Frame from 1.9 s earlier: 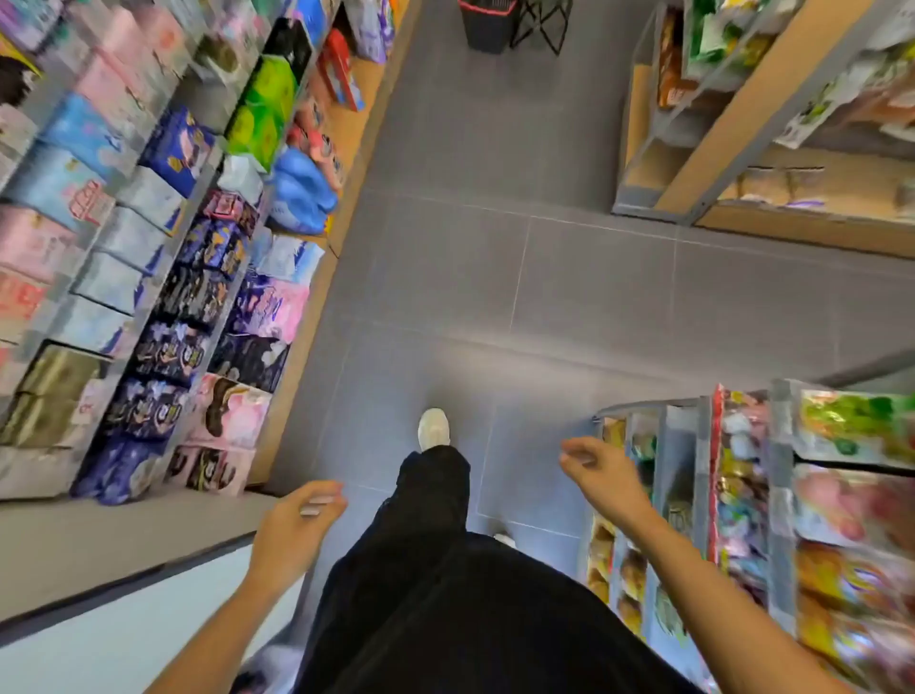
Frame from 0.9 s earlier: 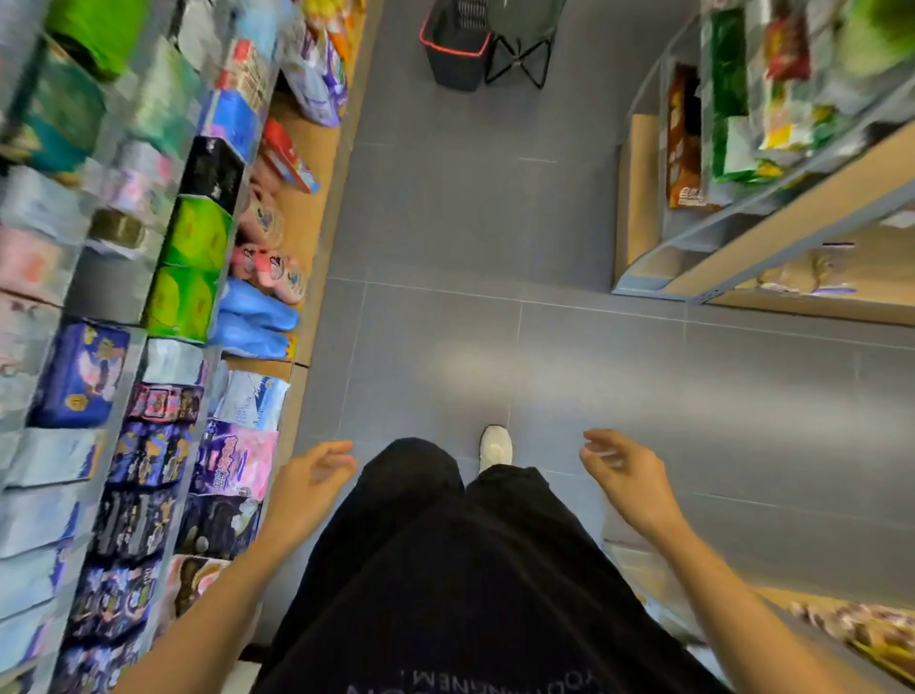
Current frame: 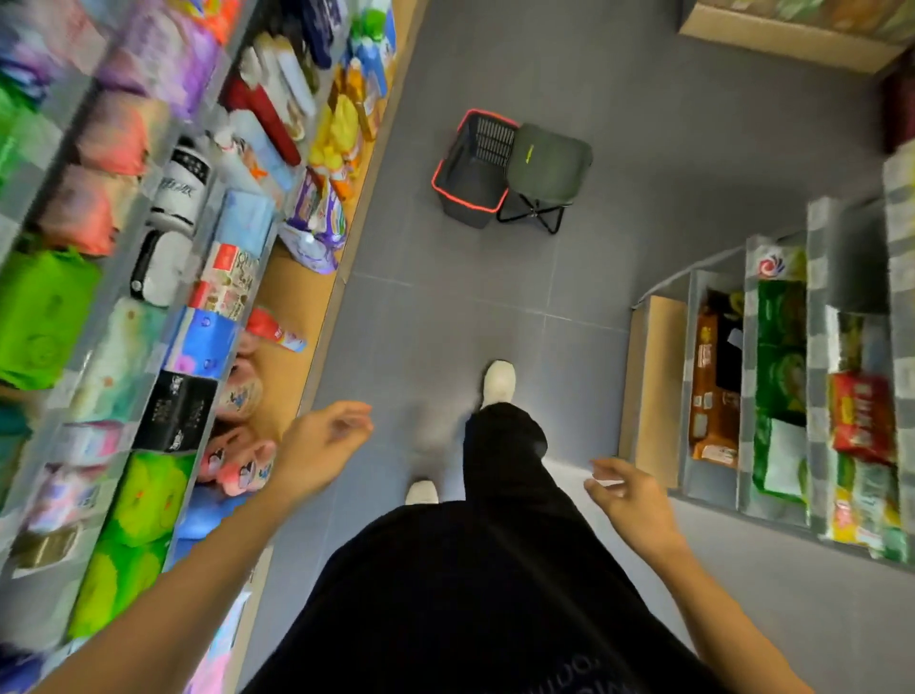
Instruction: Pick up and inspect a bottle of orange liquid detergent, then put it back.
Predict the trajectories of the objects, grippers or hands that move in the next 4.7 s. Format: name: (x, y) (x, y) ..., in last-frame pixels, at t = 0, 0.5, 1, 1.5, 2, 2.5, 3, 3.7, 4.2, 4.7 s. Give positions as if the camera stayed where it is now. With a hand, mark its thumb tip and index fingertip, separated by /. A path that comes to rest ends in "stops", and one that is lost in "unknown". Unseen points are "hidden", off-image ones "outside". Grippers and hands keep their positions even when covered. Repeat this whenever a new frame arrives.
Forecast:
orange detergent pump bottle: hidden (360, 101) (360, 101) (360, 101) (360, 101) (360, 101) (365, 104) (405, 79) (417, 90) (436, 69)
left hand: (367, 431)/(370, 415) (387, 259)/(388, 255) (412, 40)/(412, 44) outside outside (419, 54)/(416, 58) (385, 113)/(382, 115) (419, 71)/(402, 74) (431, 76)/(416, 84) (420, 51)/(416, 50)
right hand: (586, 483)/(589, 466) (566, 187)/(563, 179) (558, 19)/(557, 22) outside outside (388, 52)/(368, 45) (375, 106)/(353, 85) (401, 47)/(385, 27) (424, 75)/(407, 53) (443, 73)/(425, 51)

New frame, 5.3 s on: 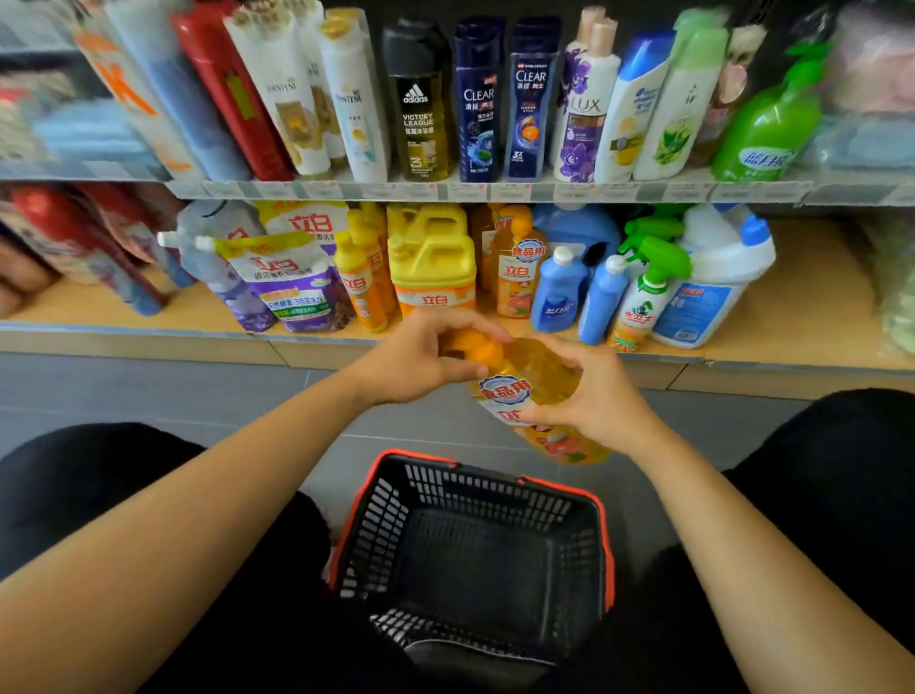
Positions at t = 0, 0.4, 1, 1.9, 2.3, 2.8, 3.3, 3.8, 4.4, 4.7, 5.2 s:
orange detergent pump bottle: (532, 393) (488, 453) (468, 484) (477, 443) (502, 359) (481, 345) (512, 336) (526, 351) (502, 359) (503, 364) (501, 373)
left hand: (488, 366)/(507, 336) (450, 371)/(456, 341) (450, 405)/(445, 389) (431, 391)/(439, 373) (471, 437)/(470, 409) (471, 367)/(454, 310) (518, 356)/(514, 298) (512, 344)/(505, 339) (470, 339)/(478, 314) (465, 358)/(478, 330) (476, 339)/(493, 306)
right hand: (512, 412)/(515, 334) (504, 450)/(483, 383) (472, 470)/(461, 416) (480, 411)/(478, 366) (541, 326)/(526, 314) (499, 358)/(515, 300) (517, 374)/(518, 322) (524, 385)/(534, 333) (504, 398)/(513, 331) (498, 381)/(508, 327) (500, 373)/(512, 333)

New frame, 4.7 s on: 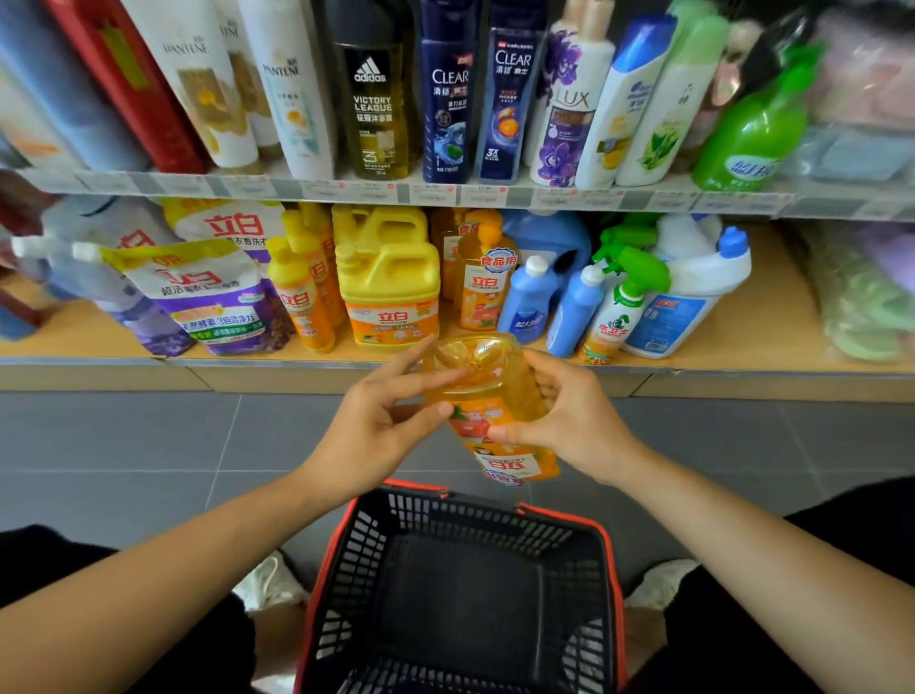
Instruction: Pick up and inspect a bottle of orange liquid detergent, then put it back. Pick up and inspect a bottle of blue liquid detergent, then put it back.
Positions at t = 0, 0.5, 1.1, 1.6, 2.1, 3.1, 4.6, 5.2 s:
orange detergent pump bottle: (493, 408) (486, 426) (506, 370) (501, 370) (472, 391) (411, 405) hidden hidden
blue detergent bottle with white cap: (526, 301) (526, 301) (526, 301) (526, 301) (526, 301) (524, 300) (467, 393) (469, 391)
left hand: (449, 406)/(461, 368) (462, 382)/(481, 342) (481, 440)/(483, 417) (456, 412)/(431, 343) (465, 405)/(452, 343) (407, 404)/(396, 413) (467, 406)/(476, 392) (481, 412)/(471, 378)
right hand: (487, 428)/(493, 360) (489, 419)/(500, 368) (535, 351)/(535, 326) (544, 385)/(556, 292) (476, 437)/(478, 353) (533, 308)/(536, 255) (529, 328)/(512, 314) (528, 311)/(515, 313)

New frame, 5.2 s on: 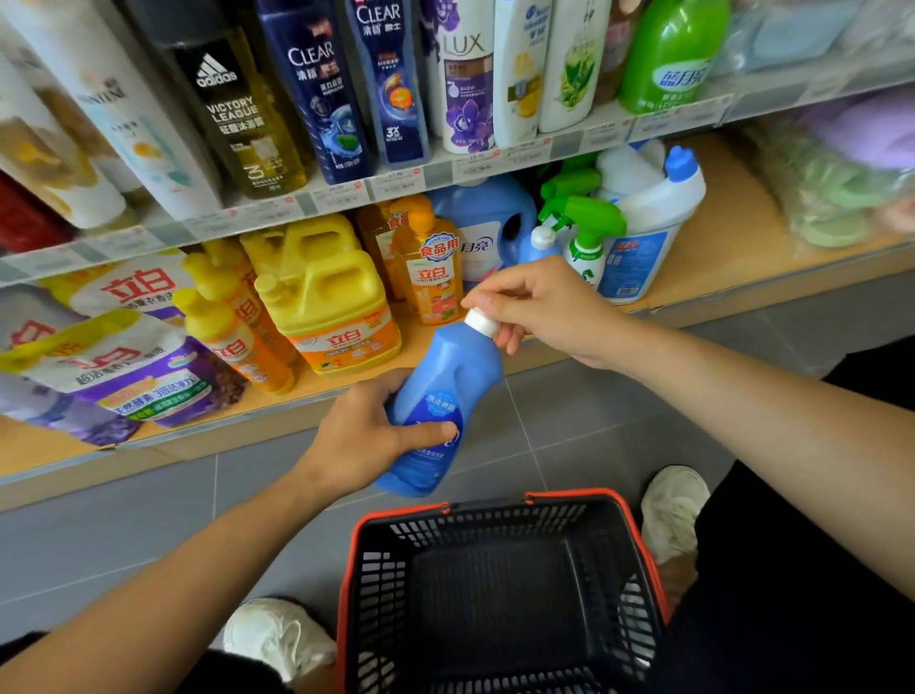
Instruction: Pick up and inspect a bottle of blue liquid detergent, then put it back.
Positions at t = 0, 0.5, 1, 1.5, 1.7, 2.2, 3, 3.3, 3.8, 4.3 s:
blue detergent bottle with white cap: (440, 403) (440, 382) (429, 381) (444, 351) (437, 319) (421, 360) (444, 370) (435, 364) (449, 338) (446, 339)
left hand: (455, 430)/(438, 391) (453, 415)/(421, 362) (450, 408)/(410, 362) (448, 399)/(438, 363) (433, 376)/(400, 346) (447, 377)/(419, 307) (416, 372)/(423, 330) (402, 347)/(386, 331) (439, 403)/(438, 368) (424, 388)/(399, 352)
right hand: (479, 301)/(466, 308) (480, 289)/(473, 297) (484, 285)/(467, 280) (476, 289)/(471, 278) (489, 271)/(486, 258) (433, 402)/(426, 335) (432, 403)/(430, 344) (439, 394)/(435, 331) (447, 346)/(457, 303) (490, 341)/(492, 304)

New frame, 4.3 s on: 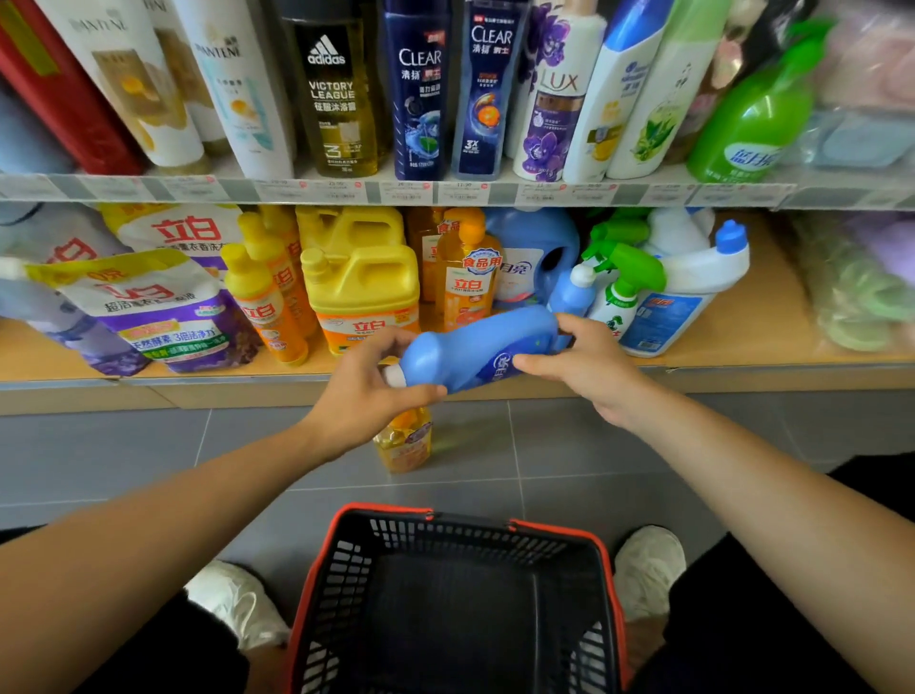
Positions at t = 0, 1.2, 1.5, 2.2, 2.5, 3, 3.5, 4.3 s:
blue detergent bottle with white cap: (479, 351) (469, 453) stops
blue detergent bottle with white cap: (573, 291) (580, 310) (569, 331) (517, 390) (515, 372) (514, 361) (524, 370) (516, 370)
left hand: (444, 392)/(426, 352) (480, 442)/(488, 410) (493, 401)/(479, 312) (454, 429)/(474, 376) (458, 417)/(479, 361) (469, 413)/(483, 353) (469, 409)/(484, 367) (484, 402)/(500, 353)
right hand: (515, 363)/(524, 327) (566, 300)/(571, 288) (542, 310)/(545, 295) (524, 363)/(508, 346) (516, 324)/(513, 317) (518, 312)/(514, 309) (516, 311)/(515, 298) (515, 375)/(505, 310)

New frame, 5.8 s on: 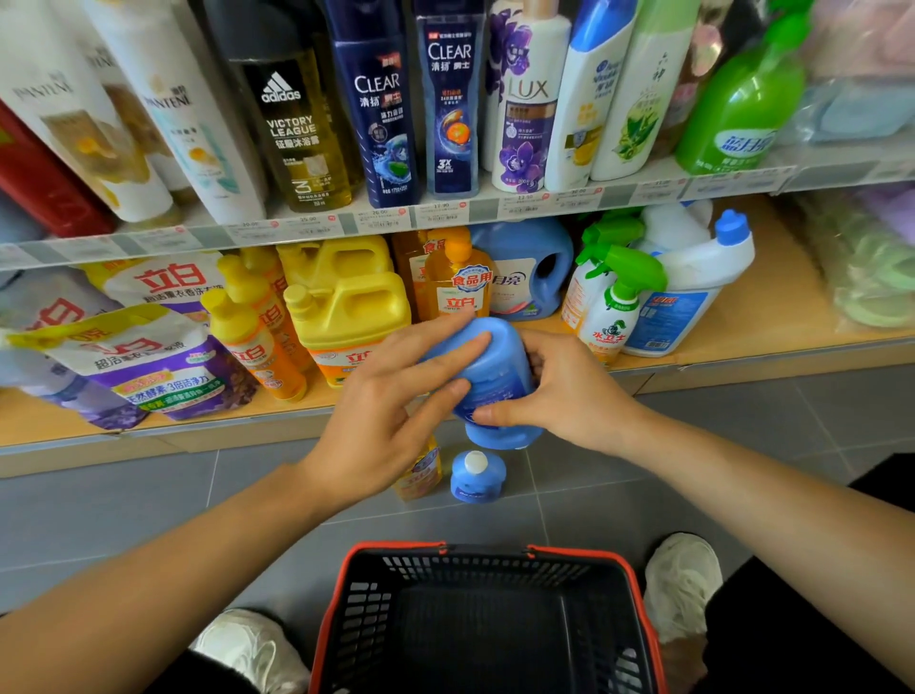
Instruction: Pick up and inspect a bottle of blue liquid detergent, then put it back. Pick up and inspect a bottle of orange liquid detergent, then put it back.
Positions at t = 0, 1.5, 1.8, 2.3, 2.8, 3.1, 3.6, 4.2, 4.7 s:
blue detergent bottle with white cap: (493, 381) (487, 357) (413, 372) (298, 464) (343, 479) (344, 485) (346, 501) stops
orange detergent pump bottle: (462, 279) (462, 279) (462, 279) (453, 295) (445, 306) (452, 305) (456, 340) (459, 427) (490, 454)
left hand: (459, 382)/(475, 332) (451, 439)/(448, 402) (383, 414)/(363, 381) (315, 463)/(290, 434) (354, 482)/(331, 468) (357, 506)/(333, 471) (371, 419)/(367, 377) (451, 428)/(445, 401) (467, 419)/(468, 362)
right hand: (476, 410)/(482, 359) (512, 354)/(534, 299) (466, 376)/(475, 340) (454, 315)/(480, 259) (438, 323)/(478, 279) (439, 322)/(478, 281) (447, 359)/(469, 313) (475, 472)/(462, 379) (487, 478)/(484, 388)

